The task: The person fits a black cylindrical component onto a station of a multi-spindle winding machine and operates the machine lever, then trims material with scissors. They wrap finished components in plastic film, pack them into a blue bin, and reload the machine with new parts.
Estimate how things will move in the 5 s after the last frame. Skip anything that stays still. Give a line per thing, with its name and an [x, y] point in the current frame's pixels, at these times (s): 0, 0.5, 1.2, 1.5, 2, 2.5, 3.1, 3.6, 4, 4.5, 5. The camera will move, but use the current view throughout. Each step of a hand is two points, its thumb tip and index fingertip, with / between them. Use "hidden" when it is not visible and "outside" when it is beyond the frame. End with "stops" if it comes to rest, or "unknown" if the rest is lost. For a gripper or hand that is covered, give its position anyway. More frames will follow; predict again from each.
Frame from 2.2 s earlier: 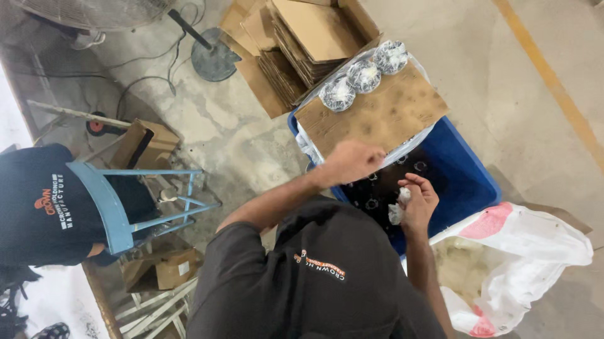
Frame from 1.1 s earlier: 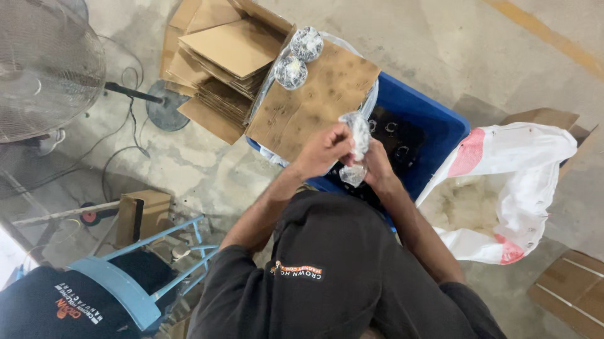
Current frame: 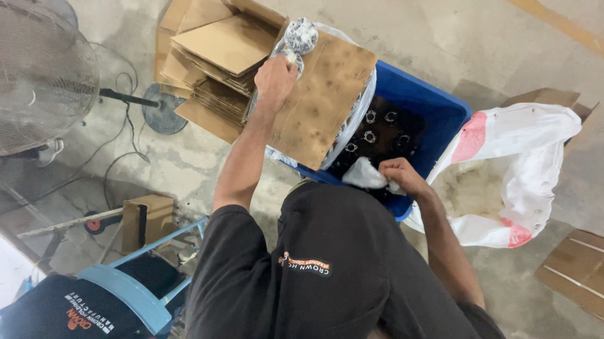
plastic-wrapped black stator: [290, 65] [287, 64] [353, 132] [355, 176] hidden hidden hidden hidden hidden hidden hidden
plastic-wrapped black stator: [301, 36] [301, 36] [301, 36] [301, 36] [301, 36] [297, 35] [370, 133] hidden hidden hidden hidden
crumpled plastic wrappers: [368, 175] [355, 176] [351, 157] [358, 187] [369, 178] [364, 177] [348, 166] [379, 164] [387, 185] [484, 194] hidden
stained cardboard sheet: [316, 99] [316, 99] [316, 99] [316, 99] [316, 99] [316, 99] [316, 99] [316, 99] [314, 93] [302, 92] [175, 35]
left hand: [297, 63]/[288, 64] [293, 59]/[284, 62] [341, 129]/[341, 132] [354, 147]/[353, 152] [301, 46]/[296, 52] [306, 18]/[303, 27] [374, 130]/[370, 131] [358, 167]/[355, 163] [325, 158]/[332, 128] [278, 146]/[302, 122] [136, 26]/[89, 8]
right hand: [383, 176]/[385, 180] [361, 183]/[355, 182] [361, 128]/[352, 126] [354, 166]/[347, 167] [376, 169]/[375, 175] [369, 160]/[371, 157] [362, 136]/[357, 140] [391, 158]/[388, 161] [387, 171]/[392, 181] [462, 185]/[460, 200] [475, 161]/[473, 161]

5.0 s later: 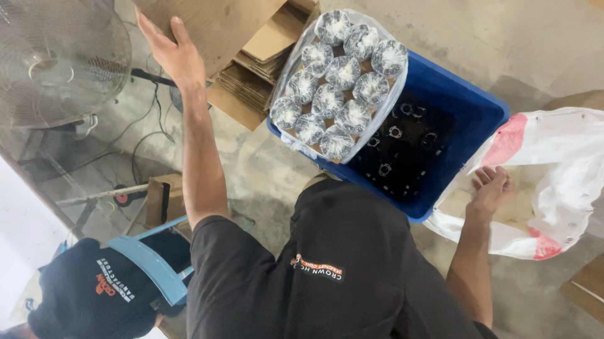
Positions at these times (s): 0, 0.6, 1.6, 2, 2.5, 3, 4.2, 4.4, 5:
stained cardboard sheet: [208, 24] [252, 30] [259, 30] hidden hidden hidden hidden hidden hidden
stack of cardboard sheets: [269, 45] [269, 45] [258, 40] [257, 33] [247, 40] [262, 44] stops
left hand: [172, 14]/outside [223, 51]/[229, 49] [243, 64]/[265, 64] [243, 50]/[263, 59] [257, 77]/[236, 74] [275, 79]/[244, 69] [410, 160]/[404, 142] [403, 162]/[402, 144] [393, 165]/[396, 159]
right hand: [504, 164]/[502, 164] [368, 88]/[370, 82] [256, 65]/[255, 42] [277, 41]/[265, 20] [252, 45]/outside [256, 76]/[255, 65] [404, 182]/[407, 180] [402, 180]/[404, 176] [413, 144]/[424, 145]

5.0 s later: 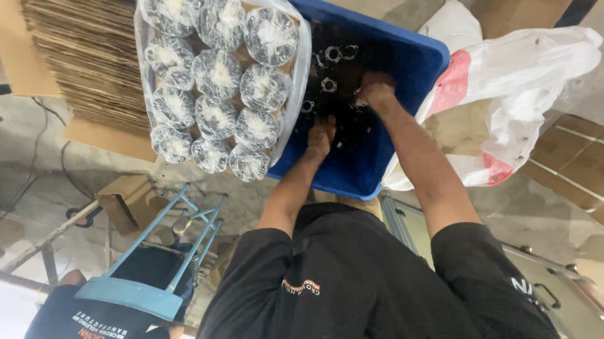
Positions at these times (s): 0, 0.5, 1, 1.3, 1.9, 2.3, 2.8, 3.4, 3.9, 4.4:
black stator core: hidden hidden hidden hidden hidden hidden [352, 123] [340, 279] [364, 335] outside
black stator core: hidden hidden hidden hidden [320, 161] [321, 161] [314, 155] [362, 226] [377, 290] [384, 318]
left hand: [334, 123]/[336, 113] [325, 116]/[327, 104] [301, 87]/[296, 66] [313, 101]/[309, 85] [315, 169]/[309, 145] [318, 168]/[313, 143] [317, 158]/[328, 144] [376, 245]/[378, 246] [384, 310]/[390, 303] outside/[396, 335]
right hand: [348, 97]/[362, 92] [347, 98]/[353, 83] [324, 60]/[324, 54] [342, 78]/[350, 65] [315, 80]/[324, 78] [301, 92]/[318, 90] [351, 120]/[356, 105] [346, 277]/[344, 269] [370, 334]/[365, 326] outside

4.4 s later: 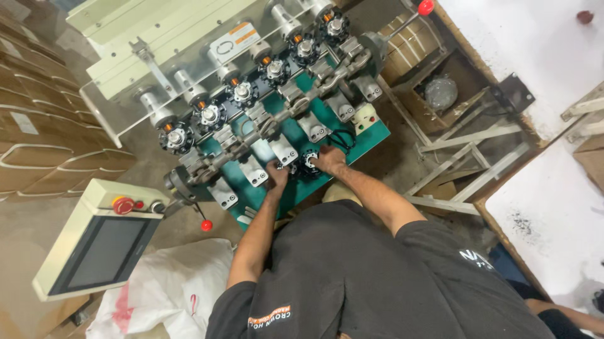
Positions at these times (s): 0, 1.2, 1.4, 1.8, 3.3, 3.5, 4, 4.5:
black stator core: [310, 161] [362, 103] [364, 104] [364, 107] [361, 103] stops
black stator core: hidden [314, 161] [314, 161] [314, 161] [337, 120] stops
black stator core: hidden hidden hidden hidden [309, 167] [308, 166] [308, 166] [308, 142]
left hand: [292, 156]/[278, 150] [339, 96]/[362, 85] [341, 94]/[366, 84] [343, 97]/[367, 87] [313, 114]/[335, 105] [317, 143]/[304, 139] [326, 181]/[323, 158] [286, 137]/[307, 123]
right hand: [305, 157]/[317, 149] [364, 116]/[360, 117] [368, 115]/[364, 115] [370, 121]/[367, 122] [342, 135]/[337, 136] [347, 142]/[339, 142] [325, 178]/[326, 179] [308, 151]/[307, 152]

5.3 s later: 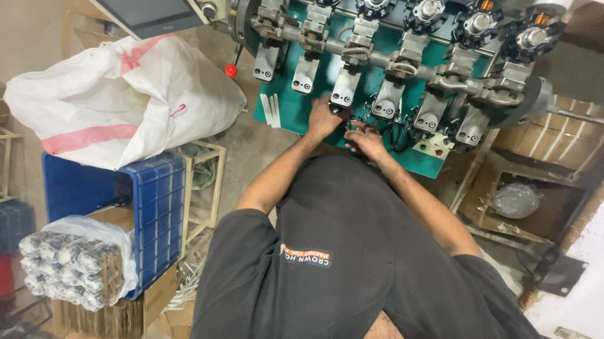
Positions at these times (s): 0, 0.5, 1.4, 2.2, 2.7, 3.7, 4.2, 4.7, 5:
black stator core: [338, 110] [339, 98] stops
black stator core: hidden hidden [340, 117] [298, 89] stops
black stator core: hidden hidden hidden [326, 102] [326, 102] [330, 114] [320, 130] [266, 79] [266, 77]
left hand: [356, 108]/[343, 96] [333, 73]/[356, 81] [367, 140]/[377, 120] [292, 70]/[322, 80] [307, 72]/[330, 84] [352, 119]/[350, 106] [315, 96]/[324, 94] [266, 57]/[295, 66] [274, 57]/[299, 69]
right hand: [345, 133]/[347, 123] [339, 107]/[335, 107] [378, 154]/[372, 153] [302, 102]/[301, 101] [310, 109]/[308, 107] [369, 146]/[362, 147] [325, 137]/[321, 140] [275, 93]/[274, 93] [279, 96]/[274, 97]

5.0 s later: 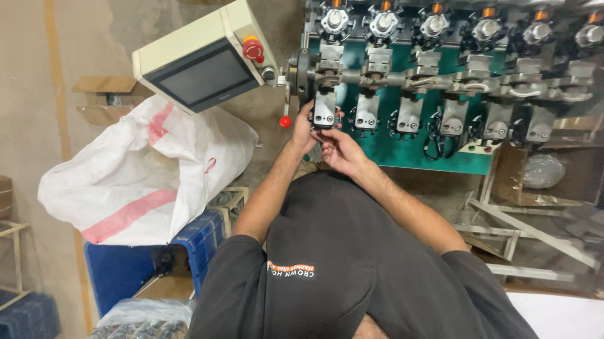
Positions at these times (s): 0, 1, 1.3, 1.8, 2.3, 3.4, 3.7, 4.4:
short red-knobbed lever: [286, 121] [286, 121] [286, 121] [286, 121] [286, 121] [286, 121] [286, 121] [276, 110]
left hand: [313, 96]/[339, 101] [374, 130]/[377, 121] outside outside outside outside [489, 276]/[497, 216] [265, 98]/[264, 91]
right hand: [325, 131]/[319, 133] outside outside outside outside outside outside outside

